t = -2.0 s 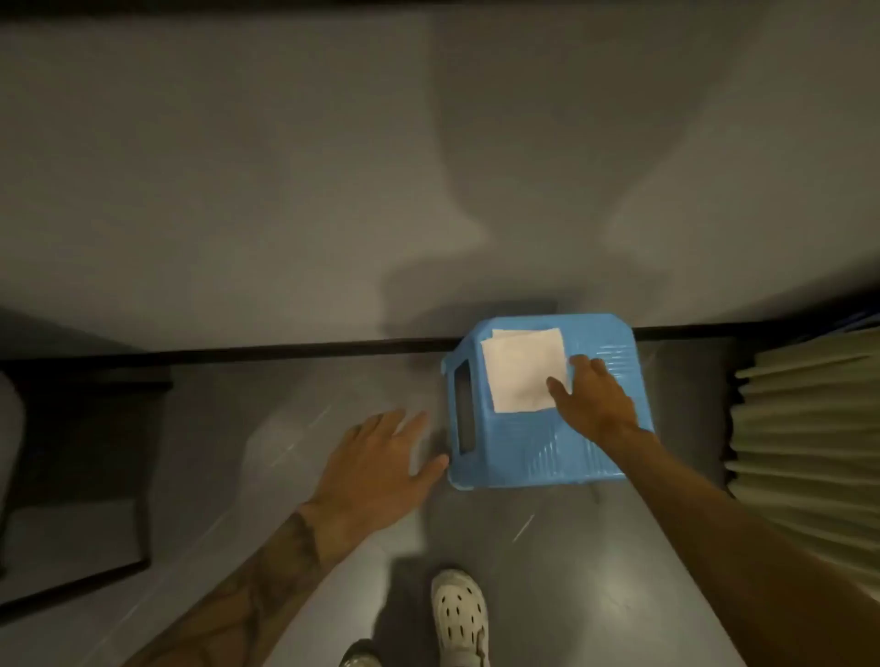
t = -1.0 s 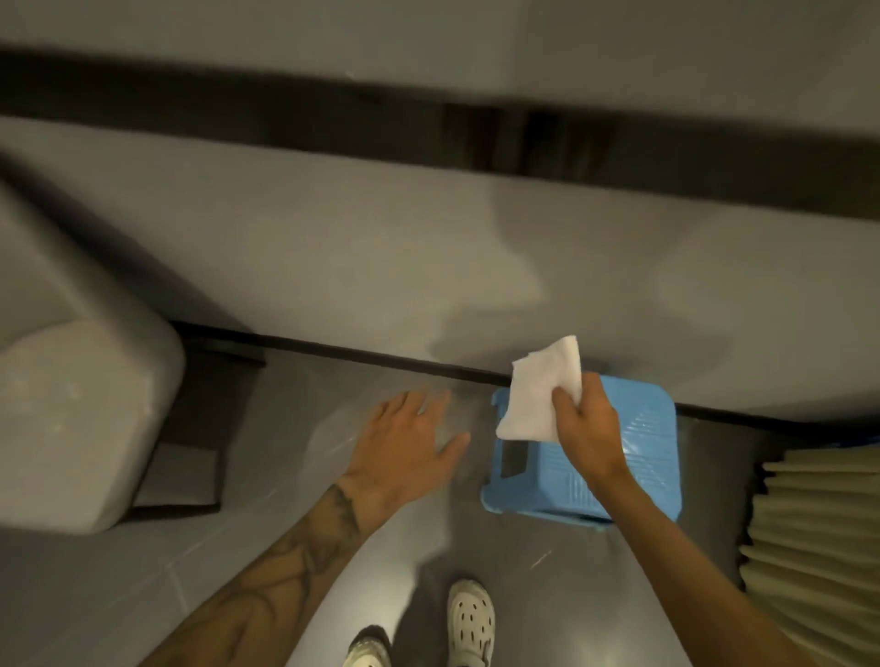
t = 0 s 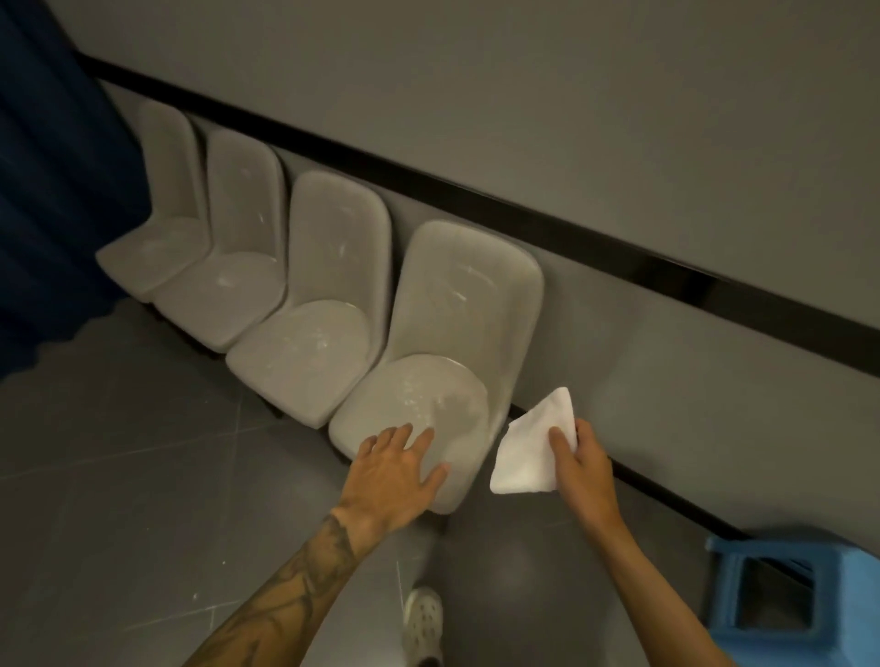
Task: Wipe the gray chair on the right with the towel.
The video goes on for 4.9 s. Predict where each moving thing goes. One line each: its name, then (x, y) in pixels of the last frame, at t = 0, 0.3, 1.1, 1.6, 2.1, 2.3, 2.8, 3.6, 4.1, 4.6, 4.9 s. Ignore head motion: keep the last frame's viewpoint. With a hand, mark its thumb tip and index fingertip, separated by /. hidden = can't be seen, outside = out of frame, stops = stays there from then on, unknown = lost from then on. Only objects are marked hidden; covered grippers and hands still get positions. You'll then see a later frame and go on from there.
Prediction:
white towel: (533, 446) (461, 404) (426, 413) (451, 414) (457, 403) (465, 394) (455, 387) (446, 388) (439, 382) (421, 374) (421, 378)
left hand: (444, 460)/(429, 420) (386, 419)/(379, 393) (372, 417)/(374, 398) (375, 422)/(376, 401) (375, 422)/(378, 400) (375, 421)/(377, 400) (375, 421)/(377, 401) (373, 421)/(375, 402) (373, 419)/(374, 400) (372, 420)/(373, 401) (368, 419)/(365, 403)
right hand: (554, 431)/(553, 425) (474, 391)/(477, 386) (440, 408)/(450, 406) (433, 410)/(441, 394) (442, 401)/(449, 385) (448, 386)/(455, 373) (437, 378)/(439, 368) (440, 386)/(444, 372) (433, 377)/(436, 364) (409, 371)/(411, 358) (415, 375)/(418, 361)

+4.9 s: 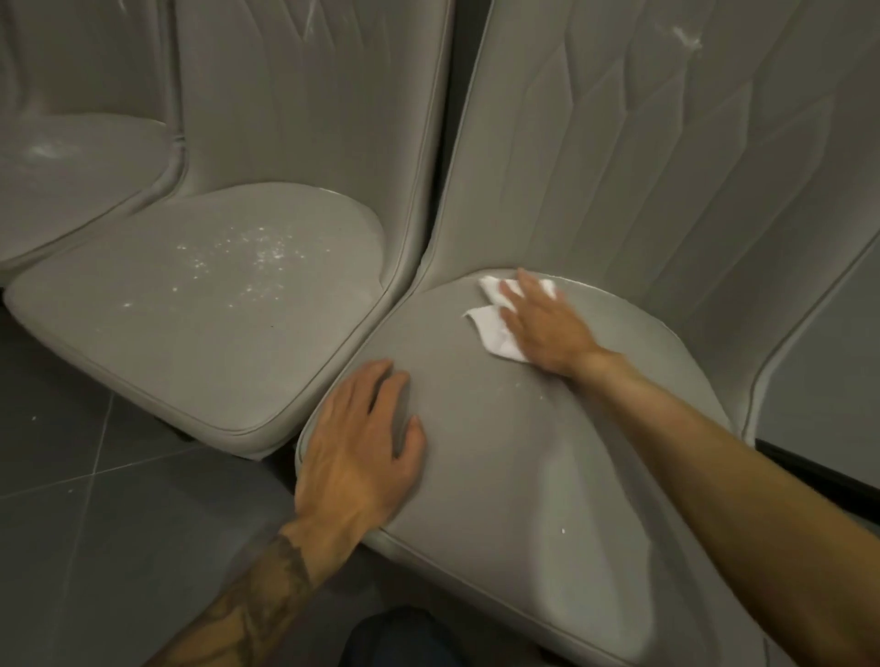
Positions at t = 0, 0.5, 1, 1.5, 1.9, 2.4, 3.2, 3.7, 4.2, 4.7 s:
white towel: (512, 319) (542, 354) (574, 377) (620, 465) (544, 548) (560, 554) (375, 417) (404, 343) (388, 499) (383, 405)
left hand: (412, 422)/(397, 380) (403, 421)/(393, 383) (399, 422)/(393, 383) (402, 421)/(392, 386) (397, 421)/(391, 384) (396, 418)/(393, 382) (346, 452)/(334, 406) (350, 443)/(339, 410) (315, 438)/(331, 409) (355, 451)/(337, 404)
right hand: (506, 309)/(504, 280) (540, 347)/(526, 313) (567, 367)/(550, 333) (617, 462)/(592, 409) (536, 553)/(509, 488) (551, 577)/(531, 497) (364, 426)/(343, 379) (393, 342)/(382, 308) (375, 514)/(343, 457) (370, 410)/(355, 364)

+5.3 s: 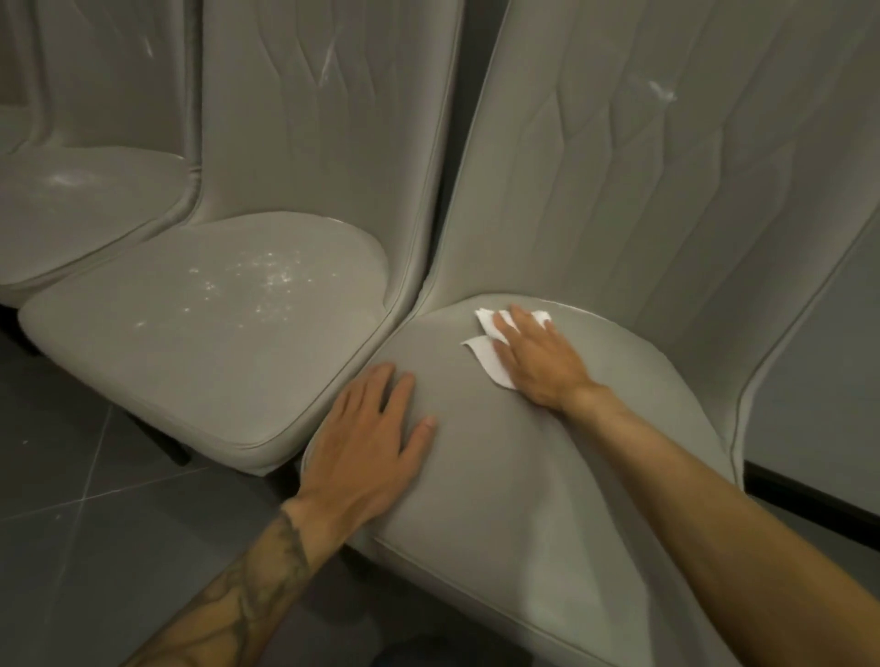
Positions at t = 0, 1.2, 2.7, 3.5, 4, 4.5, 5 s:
white towel: (507, 345) (567, 323) (678, 60) outside outside outside outside
left hand: (428, 419)/(407, 374) (450, 388)/(433, 353) (473, 265)/(467, 221) (546, 92)/(529, 23) (530, 82)/(524, 23) stops
right hand: (501, 341)/(499, 312) (551, 326)/(554, 299) (684, 86)/(700, 17) (710, 2)/outside outside outside outside

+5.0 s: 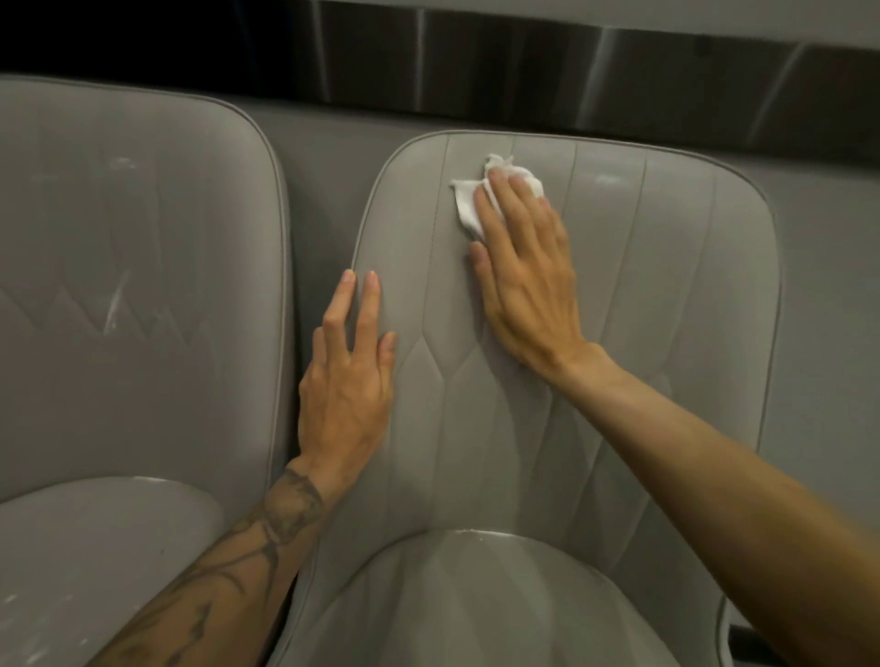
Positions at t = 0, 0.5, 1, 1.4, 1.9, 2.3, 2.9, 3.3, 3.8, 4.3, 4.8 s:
white towel: (495, 204) (452, 253) (452, 218) (450, 193) (532, 175) (585, 219) (570, 264) (580, 257) (491, 276) (434, 301) (576, 283)
right hand: (478, 239)/(490, 184) (449, 236)/(465, 240) (446, 194)/(468, 198) (440, 179)/(457, 177) (533, 160)/(548, 151) (587, 206)/(605, 199) (556, 270)/(564, 255) (568, 265)/(581, 243) (475, 278)/(495, 264) (427, 294)/(440, 275) (559, 272)/(572, 259)

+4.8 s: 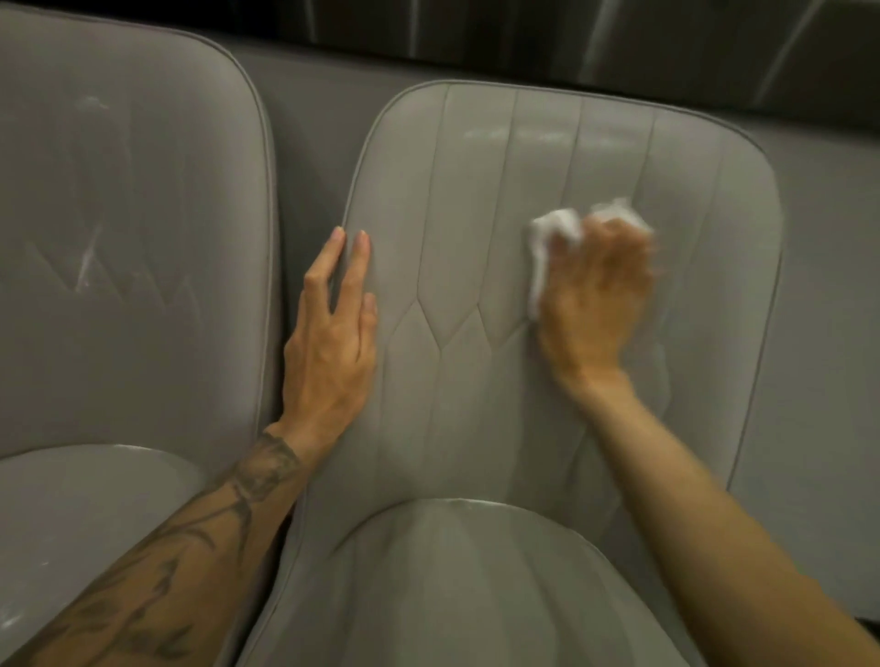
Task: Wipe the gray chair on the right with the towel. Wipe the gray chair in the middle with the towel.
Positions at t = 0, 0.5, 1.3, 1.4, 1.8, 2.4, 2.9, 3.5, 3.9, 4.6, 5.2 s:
white towel: (577, 248) (582, 331) (492, 379) (600, 364) (420, 380) (449, 470) (442, 504) (514, 520) (430, 518) (428, 519) (343, 584)
left hand: (363, 292)/(353, 233) (361, 294)/(352, 236) (367, 299)/(350, 241) (368, 299)/(351, 241) (364, 301)/(344, 244) (385, 327)/(346, 266) (379, 393)/(343, 336) (376, 395)/(342, 335) (379, 397)/(344, 336) (381, 397)/(346, 334) (298, 533)/(298, 464)
right hand: (560, 235)/(574, 222) (565, 323)/(578, 309) (480, 376)/(484, 361) (578, 363)/(587, 347) (408, 382)/(418, 370) (442, 460)/(453, 457) (439, 498)/(449, 499) (519, 522)/(510, 496) (434, 514)/(430, 486) (430, 518)/(420, 514) (333, 607)/(322, 567)

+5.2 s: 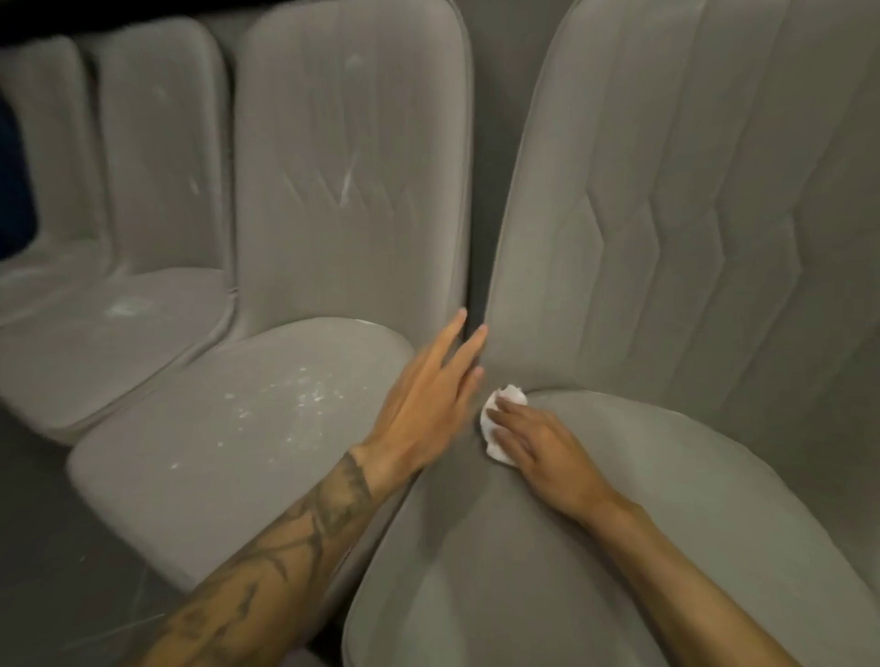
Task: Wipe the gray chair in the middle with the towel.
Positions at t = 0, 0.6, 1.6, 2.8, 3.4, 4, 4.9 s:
white towel: (503, 422) (364, 408) (208, 456) (246, 457) (280, 437) (292, 412) (358, 362)
left hand: (476, 368)/(477, 324) (250, 465)/(245, 427) (154, 417)/(176, 400) (141, 413)/(177, 395) (137, 415)/(173, 400) stops
right hand: (496, 433)/(488, 409) (368, 399)/(357, 393) (180, 470)/(217, 434) (211, 471)/(271, 436) (254, 447)/(300, 413) (277, 428)/(307, 393) (342, 365)/(370, 351)

